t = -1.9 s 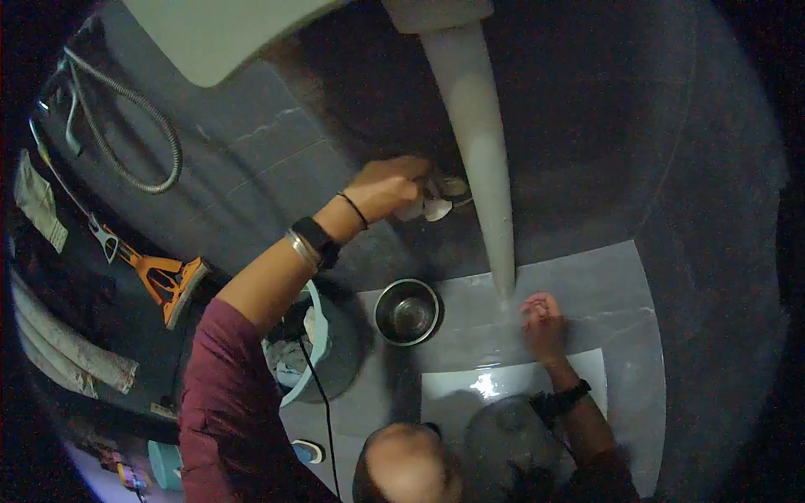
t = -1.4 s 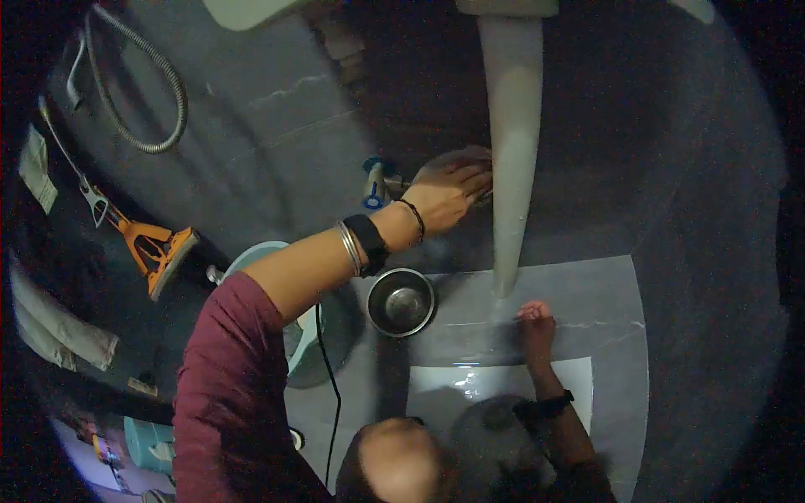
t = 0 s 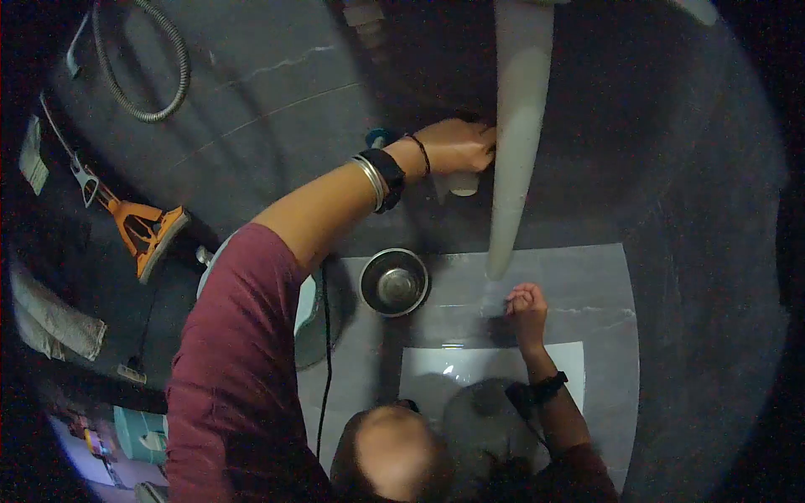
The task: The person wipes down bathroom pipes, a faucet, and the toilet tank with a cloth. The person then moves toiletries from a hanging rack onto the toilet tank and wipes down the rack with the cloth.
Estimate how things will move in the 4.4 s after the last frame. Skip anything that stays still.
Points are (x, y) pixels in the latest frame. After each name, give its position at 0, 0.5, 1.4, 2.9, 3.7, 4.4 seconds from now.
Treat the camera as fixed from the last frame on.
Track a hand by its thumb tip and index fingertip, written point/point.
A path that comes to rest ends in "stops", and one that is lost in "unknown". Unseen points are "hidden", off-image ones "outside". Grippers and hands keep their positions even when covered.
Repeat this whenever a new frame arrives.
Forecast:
white cleaning cloth: (459, 182) (472, 183) (426, 138) (345, 131) (381, 196) (564, 217)
left hand: (472, 158)/(482, 148) (479, 150)/(486, 140) (385, 125)/(385, 111) (361, 151)/(357, 132) (389, 199)/(382, 183) (459, 300)/(458, 273)
right hand: (518, 293)/(517, 286) (524, 289)/(522, 288) (521, 292)/(519, 288) (502, 319)/(505, 317) (495, 325)/(497, 321) (548, 224)/(557, 210)

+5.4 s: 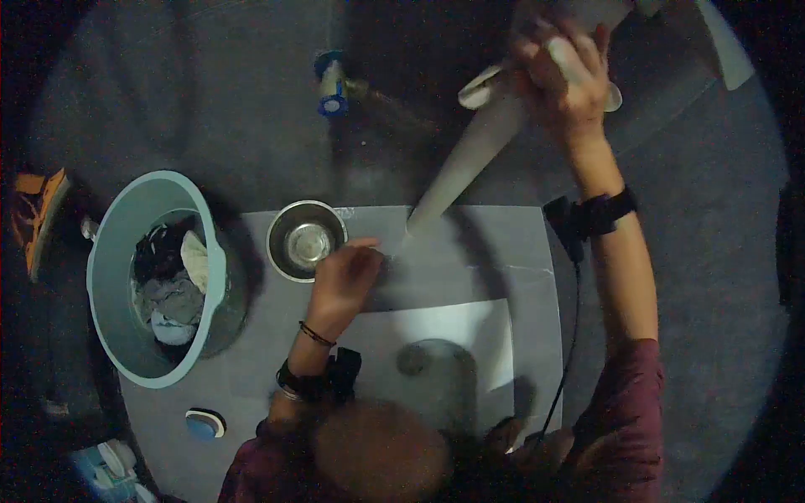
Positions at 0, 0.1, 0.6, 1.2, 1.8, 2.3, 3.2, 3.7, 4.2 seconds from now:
white cleaning cloth: (551, 70) (510, 114) (535, 63) (548, 116) (620, 68) (639, 37) (612, 34) (614, 135) (506, 101)
left hand: (376, 259)/(377, 242) (378, 257)/(379, 240) (368, 188)/(371, 169) (533, 67)/(508, 10) (565, 86)/(527, 52) (537, 80)/(538, 60) (524, 94)/(524, 50) (599, 90)/(578, 54) (505, 15)/(500, 26)
right hand: (519, 61)/(513, 39) (482, 114)/(474, 98) (518, 51)/(536, 11) (532, 92)/(564, 76) (623, 8)/outside (580, 1)/outside (608, 30)/(625, 6) (618, 108)/(617, 84) (609, 121)/(573, 100)

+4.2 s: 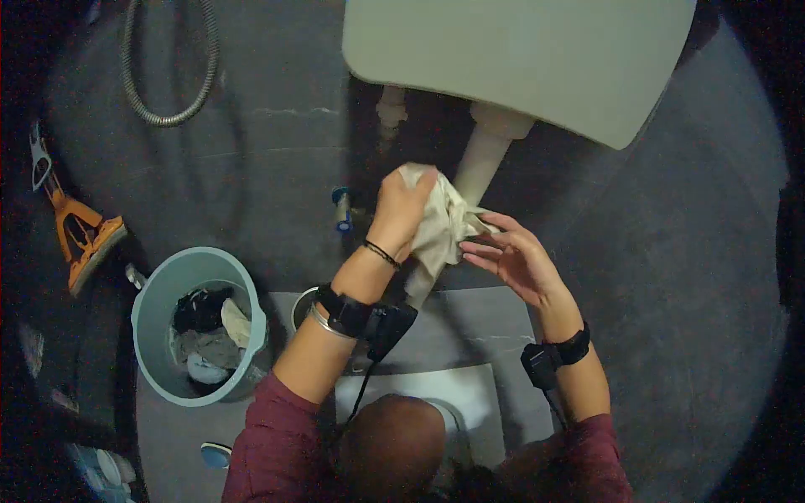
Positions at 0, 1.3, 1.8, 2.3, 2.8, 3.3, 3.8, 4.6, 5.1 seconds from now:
white cleaning cloth: (439, 224) (448, 201) (421, 158) (497, 225) (404, 307) (388, 332) (400, 334) (403, 322) (390, 291)
left hand: (435, 171)/(435, 176) (489, 168)/(488, 146) (474, 146)/(472, 140) (535, 235)/(533, 220) (405, 269)/(419, 270) (257, 306)/(246, 284) (93, 321)/(77, 300) (88, 326)/(68, 310) unknown
right hand: (496, 225)/(480, 215) (534, 263)/(526, 256) (527, 267)/(518, 256) (517, 272)/(511, 263) (458, 271)/(450, 246) (376, 317)/(374, 314) (392, 323)/(394, 318) (398, 300)/(400, 298) (395, 266)/(396, 264)

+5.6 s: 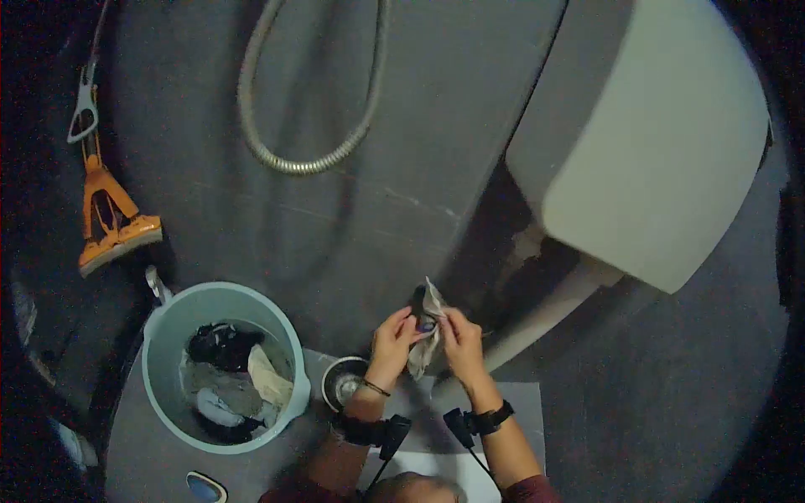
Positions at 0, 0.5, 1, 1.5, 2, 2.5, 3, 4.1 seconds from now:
white cleaning cloth: (426, 329) (440, 314) (427, 295) (441, 331) (438, 333) (439, 336) (431, 360) (418, 323)
left hand: (409, 318)/(408, 307) (418, 326)/(414, 308) (424, 299)/(428, 268) (413, 318)/(407, 304) (424, 323)/(415, 299) (428, 329)/(418, 304) (424, 354)/(416, 334) (436, 285)/(421, 284)
right hand: (441, 315)/(439, 306) (451, 302)/(448, 293) (431, 293)/(422, 280) (430, 300)/(424, 292) (439, 297)/(433, 286) (434, 292)/(432, 283) (443, 344)/(443, 340) (471, 400)/(470, 394)

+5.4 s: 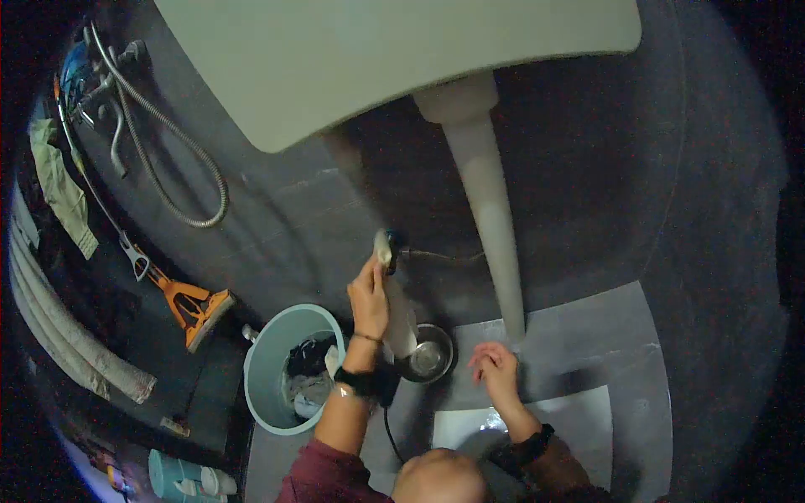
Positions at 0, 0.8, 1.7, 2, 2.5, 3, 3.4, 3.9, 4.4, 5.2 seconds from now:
white cleaning cloth: (395, 302) (385, 248) (403, 313) (438, 369) (434, 288) (404, 259) (396, 281) (401, 264) (390, 286) (396, 287)
left hand: (379, 258)/(376, 247) (374, 262)/(379, 233) (375, 284)/(380, 252) (425, 358)/(431, 345) (387, 286)/(368, 254) (397, 276)/(400, 258) (378, 278)/(385, 263) (376, 275)/(381, 257) (377, 287)/(382, 273) (374, 292)/(371, 269)
right hand: (479, 353)/(475, 345) (494, 347)/(492, 338) (499, 350)/(496, 343) (464, 360)/(467, 339) (436, 253)/(440, 254) (405, 263)/(403, 255) (399, 274)/(395, 261) (396, 276)/(383, 267) (394, 277)/(386, 269) (400, 269)/(395, 261)

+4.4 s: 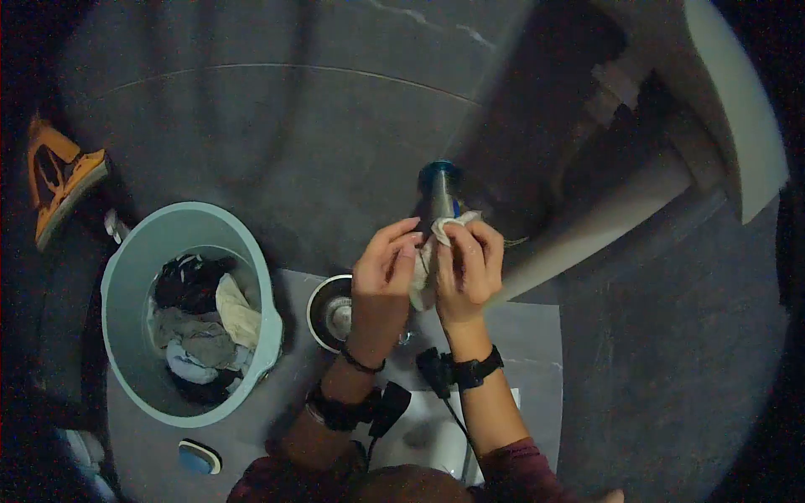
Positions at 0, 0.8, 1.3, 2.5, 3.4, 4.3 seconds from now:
white cleaning cloth: (439, 249) (447, 254) (445, 250) (446, 248) (463, 300) (481, 283)
left hand: (409, 240)/(413, 217) (421, 253)/(408, 208) (441, 263)/(415, 208) (424, 276)/(414, 231) (428, 254)/(415, 219) (453, 261)/(443, 232)
right hand: (445, 237)/(450, 224) (461, 230)/(469, 217) (451, 237)/(456, 224) (438, 251)/(445, 239) (478, 279)/(486, 270) (478, 300)/(487, 272)

